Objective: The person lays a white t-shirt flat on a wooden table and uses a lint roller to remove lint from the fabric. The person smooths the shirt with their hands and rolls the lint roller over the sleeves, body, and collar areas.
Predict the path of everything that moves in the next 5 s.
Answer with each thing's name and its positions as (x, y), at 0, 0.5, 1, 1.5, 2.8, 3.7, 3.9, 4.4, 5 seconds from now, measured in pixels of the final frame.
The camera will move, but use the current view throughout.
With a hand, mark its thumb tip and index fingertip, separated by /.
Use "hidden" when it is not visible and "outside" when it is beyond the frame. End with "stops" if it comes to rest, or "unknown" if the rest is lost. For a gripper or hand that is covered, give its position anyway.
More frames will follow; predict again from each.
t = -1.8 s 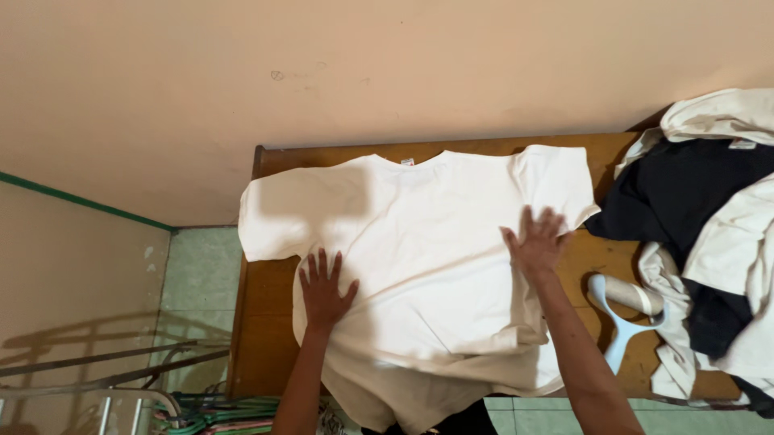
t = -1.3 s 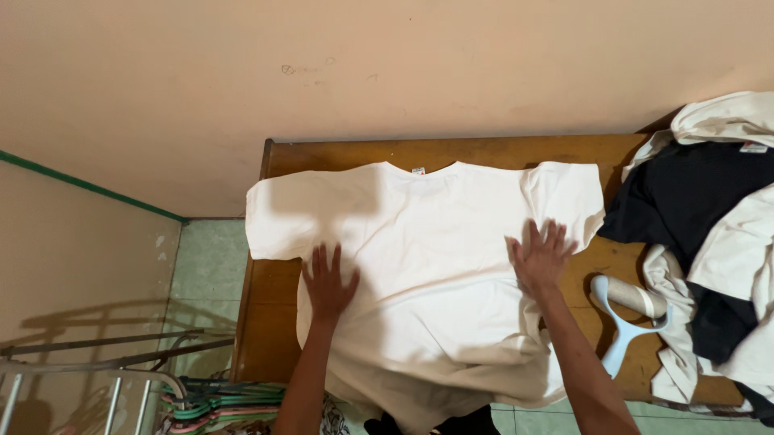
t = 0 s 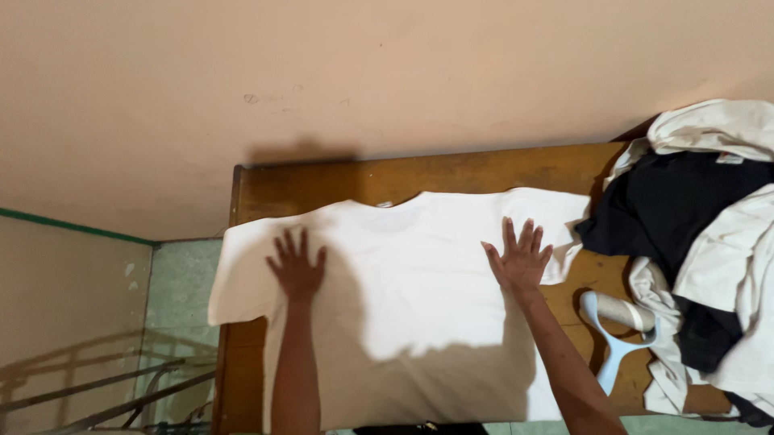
white t-shirt: (399, 308) (393, 293) stops
light blue lint roller: (618, 329) (618, 329) (606, 316) (520, 228) (537, 264) (534, 272) (531, 252) (522, 210) (525, 231)
left hand: (324, 249)/(302, 228) (404, 248)/(393, 220) (484, 235)/(479, 205) (484, 225)/(483, 197) (481, 218)/(478, 194) stops
right hand: (487, 247)/(509, 220) (501, 240)/(521, 216) (589, 330)/(624, 314) (528, 250)/(556, 217) (535, 275)/(586, 251) (533, 282)/(583, 263) (529, 261)/(576, 244) (515, 216)/(567, 201) (521, 239)/(573, 224)

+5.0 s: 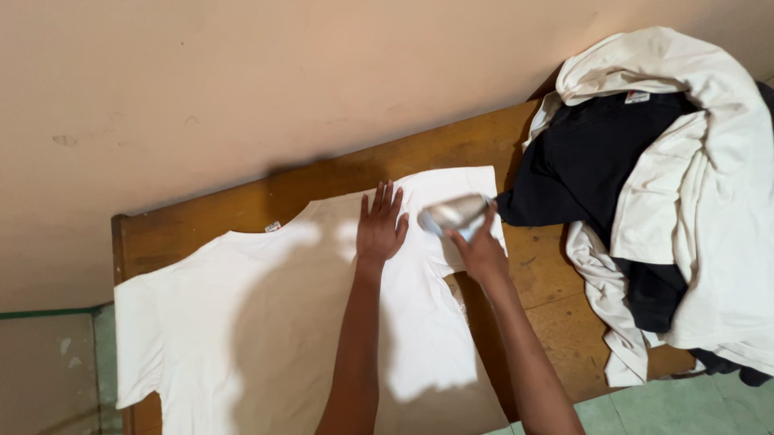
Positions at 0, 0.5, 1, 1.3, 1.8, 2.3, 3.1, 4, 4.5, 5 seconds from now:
light blue lint roller: (456, 217) (455, 219) (453, 210) (444, 182) (467, 259) (442, 184) (453, 209) (466, 250) (439, 184) (471, 252)
right hand: (446, 231)/(498, 202) (448, 234)/(497, 203) (443, 224)/(492, 197) (432, 193)/(483, 165) (461, 279)/(512, 250) (432, 196)/(482, 168) (447, 224)/(494, 192) (460, 264)/(509, 232) (430, 195)/(480, 166) (467, 268)/(515, 233)

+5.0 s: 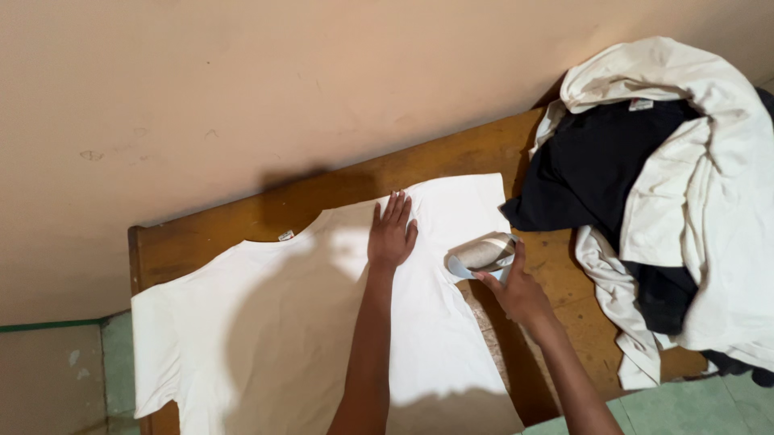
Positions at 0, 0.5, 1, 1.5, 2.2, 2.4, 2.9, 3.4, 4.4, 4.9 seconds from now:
white t-shirt: (322, 329) (322, 329) (322, 329) (322, 329) (336, 341) (344, 338) (369, 324) stops
light blue lint roller: (481, 257) (450, 190) (485, 264) (453, 195) (452, 201) (455, 203) (488, 179) (375, 239) (440, 219) (379, 236)
left hand: (414, 222)/(408, 199) (414, 223)/(407, 198) (415, 224)/(409, 200) (413, 222)/(405, 198) (286, 290)/(246, 273) (296, 288)/(255, 269) (316, 261)/(278, 242) (346, 248)/(331, 225) (347, 248)/(334, 226) (340, 247)/(330, 227)
right hand: (479, 274)/(524, 238) (439, 201)/(489, 173) (480, 282)/(528, 246) (448, 213)/(492, 179) (465, 221)/(478, 212) (475, 222)/(484, 211) (506, 200)/(521, 181) (403, 233)/(392, 215) (466, 222)/(455, 192) (408, 234)/(397, 211)

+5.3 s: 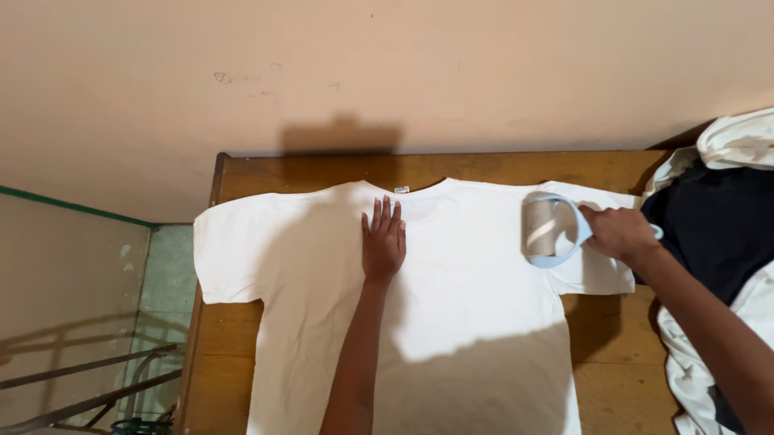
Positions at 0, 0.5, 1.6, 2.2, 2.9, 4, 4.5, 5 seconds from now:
light blue lint roller: (554, 228) (451, 224) (495, 225) (477, 224) (472, 223) (502, 224) (444, 222) (549, 227)
right hand: (583, 238)/(581, 209) (478, 231)/(480, 205) (523, 237)/(518, 205) (503, 236)/(506, 211) (497, 235)/(496, 202) (528, 236)/(524, 202) (470, 232)/(467, 203) (581, 235)/(575, 204)

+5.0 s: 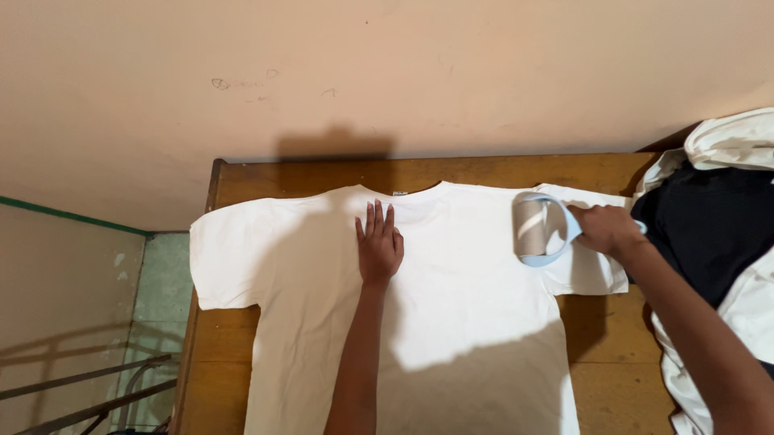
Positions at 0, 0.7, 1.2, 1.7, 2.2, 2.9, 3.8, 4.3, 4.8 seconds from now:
light blue lint roller: (544, 228) (433, 230) (542, 234) (446, 226) (340, 230) (359, 224) (298, 231) (376, 225) (386, 227)
left hand: (393, 231)/(389, 207) (395, 228)/(388, 208) (397, 228)/(388, 207) (347, 222)/(339, 202) (267, 245)/(253, 224) stops
right hand: (575, 235)/(569, 206) (459, 236)/(453, 208) (575, 246)/(570, 212) (474, 233)/(471, 207) (367, 232)/(365, 213) (384, 231)/(377, 202) (320, 228)/(322, 214) (398, 233)/(397, 205) (411, 236)/(409, 207)

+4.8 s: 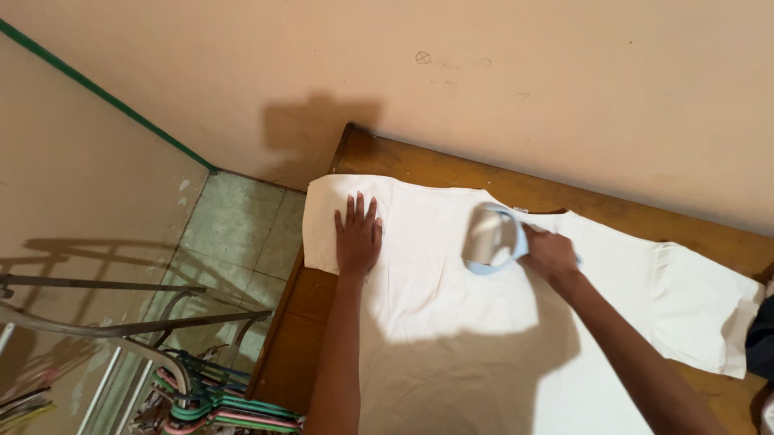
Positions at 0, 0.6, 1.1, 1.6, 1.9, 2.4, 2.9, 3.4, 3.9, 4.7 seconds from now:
light blue lint roller: (493, 238) (422, 219) (510, 243) (401, 215) (442, 222) (506, 241) (403, 215) (509, 239) (448, 224) (510, 239)
right hand: (520, 255)/(524, 225) (447, 229)/(452, 207) (535, 257)/(539, 228) (425, 221)/(432, 207) (468, 236)/(472, 212) (532, 259)/(537, 233) (428, 222)/(432, 205) (538, 258)/(541, 228) (469, 236)/(475, 210) (535, 254)/(539, 230)

